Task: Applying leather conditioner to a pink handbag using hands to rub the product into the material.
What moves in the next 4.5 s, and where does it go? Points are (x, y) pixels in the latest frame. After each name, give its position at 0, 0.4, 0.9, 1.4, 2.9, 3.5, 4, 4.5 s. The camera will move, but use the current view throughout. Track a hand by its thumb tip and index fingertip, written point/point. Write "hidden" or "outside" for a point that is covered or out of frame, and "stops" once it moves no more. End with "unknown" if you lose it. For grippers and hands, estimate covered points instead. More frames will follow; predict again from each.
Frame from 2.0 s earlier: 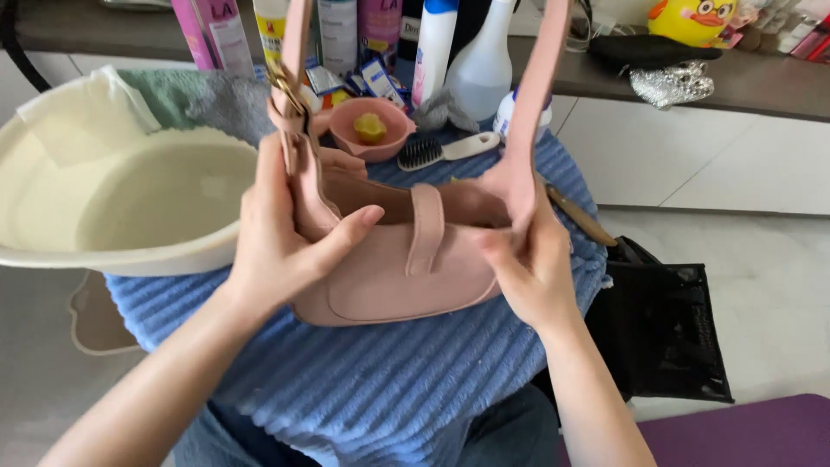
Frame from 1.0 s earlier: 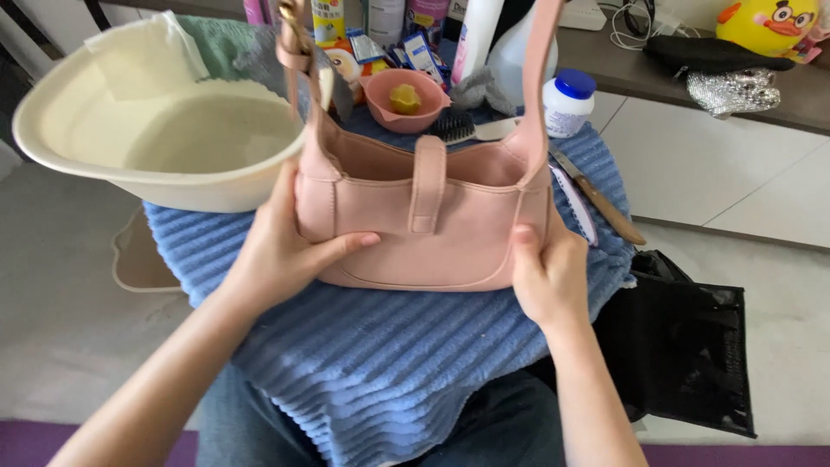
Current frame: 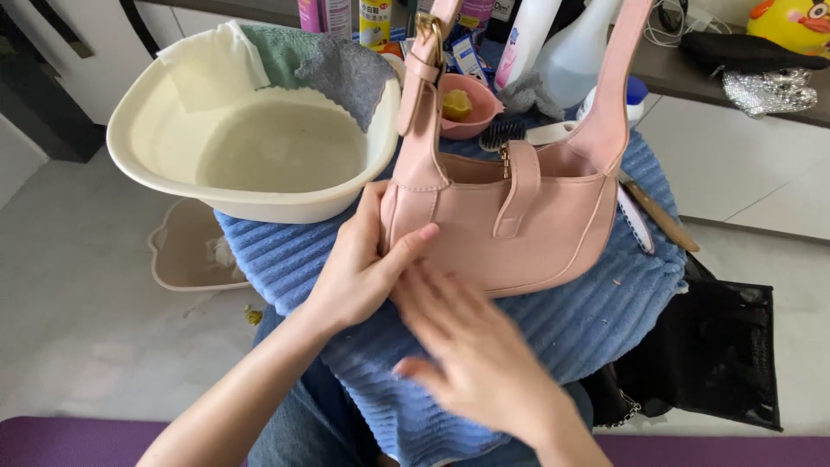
pink leather handbag: (499, 227) (489, 227) (492, 223) (490, 232) hidden hidden (527, 267) (530, 268)
left hand: (426, 234)/(409, 191) (431, 248)/(409, 201) (423, 248)/(409, 203) (422, 267)/(405, 210) (503, 335)/(522, 276) (519, 391)/(568, 302) (438, 337)/(466, 265) (461, 307)/(501, 227)
right hand: (396, 365)/(403, 284) (460, 305)/(534, 255) (394, 328)/(433, 229) (422, 387)/(448, 301) unknown

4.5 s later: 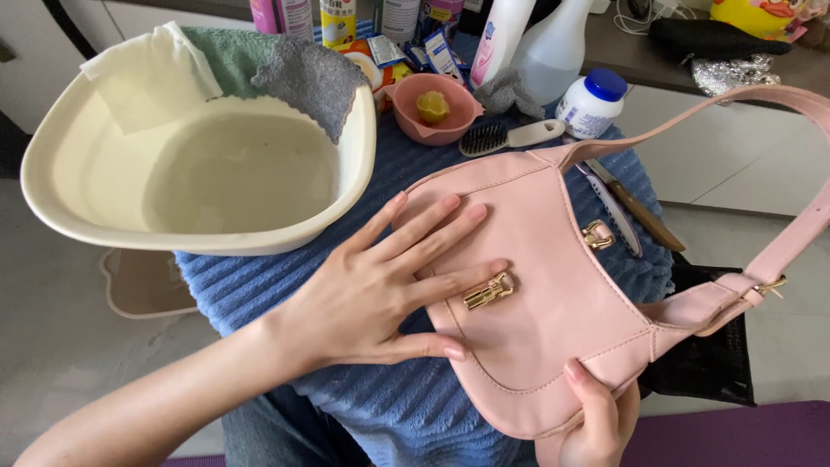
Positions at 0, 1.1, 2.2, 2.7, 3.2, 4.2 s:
pink leather handbag: (525, 288) (523, 312) (485, 264) (480, 274) (480, 296) (572, 311)
left hand: (465, 356)/(503, 264) (516, 228)/(457, 223) (423, 319)/(385, 268) (414, 345)/(387, 286) (409, 353)/(387, 291) (504, 406)/(481, 268)
right hand: (577, 380)/(592, 330) (625, 359)/(633, 310) (403, 357)/(478, 260) (479, 318)/(519, 245) (400, 340)/(421, 320) (512, 376)/(503, 339)

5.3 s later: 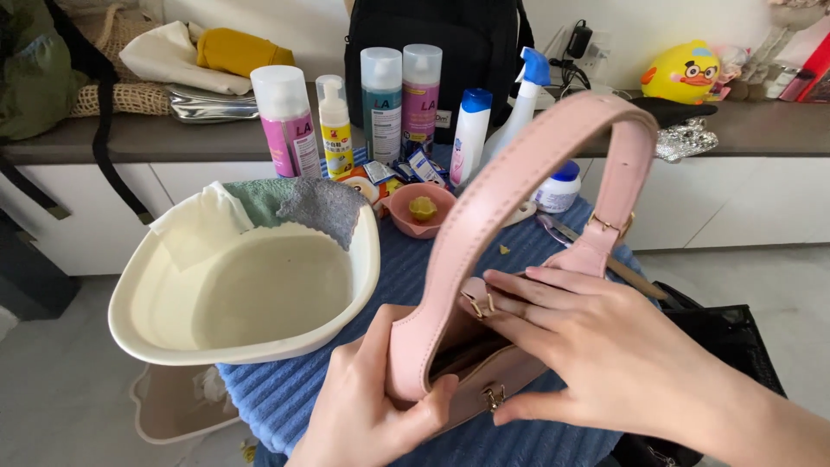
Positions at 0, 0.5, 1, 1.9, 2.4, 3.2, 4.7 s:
pink leather handbag: (493, 337) (489, 324) (503, 354) (497, 357) (473, 366) stops
left hand: (443, 390)/(432, 320) (451, 401)/(423, 275) (453, 415)/(444, 341) (469, 423)/(430, 356) (459, 431)/(421, 323) (441, 394)/(409, 352) (422, 376)/(410, 329)
right hand: (493, 421)/(482, 303) outside/(420, 360) outside/(436, 422) (556, 320)/(531, 280) (476, 331)/(469, 325) (508, 373)/(502, 331) (509, 393)/(469, 315)

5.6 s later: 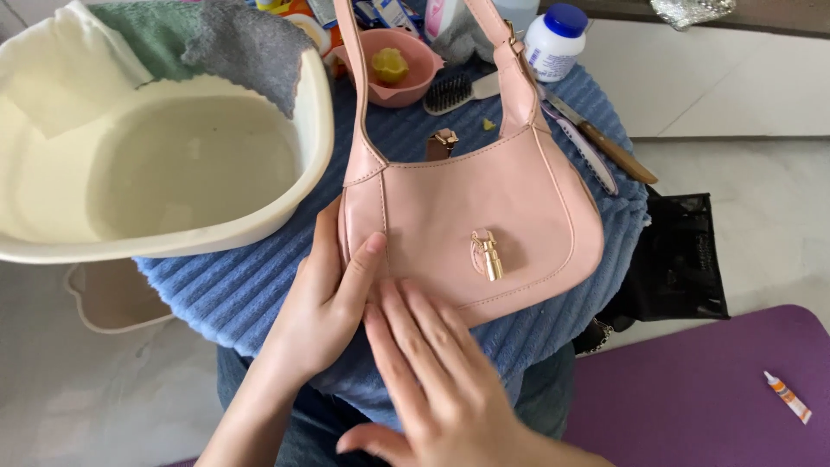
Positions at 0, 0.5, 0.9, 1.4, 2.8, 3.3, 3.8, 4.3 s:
pink leather handbag: (469, 231) (458, 225) (464, 224) (531, 211) (493, 244) (451, 194) (437, 211) (362, 241)
left hand: (373, 245)/(357, 195) (369, 238)/(353, 193) (383, 242)/(360, 186) (413, 271)/(425, 231) (418, 227)/(398, 123) (443, 277)/(311, 231) (403, 279)/(264, 193) (309, 307)/(162, 211)
right hand: (347, 428)/(375, 310) (518, 311)/(535, 248) (389, 393)/(471, 294) (461, 380)/(493, 314) (598, 256)/(619, 193) (574, 264)/(560, 206) (593, 254)/(581, 233) (823, 220)/(818, 210)

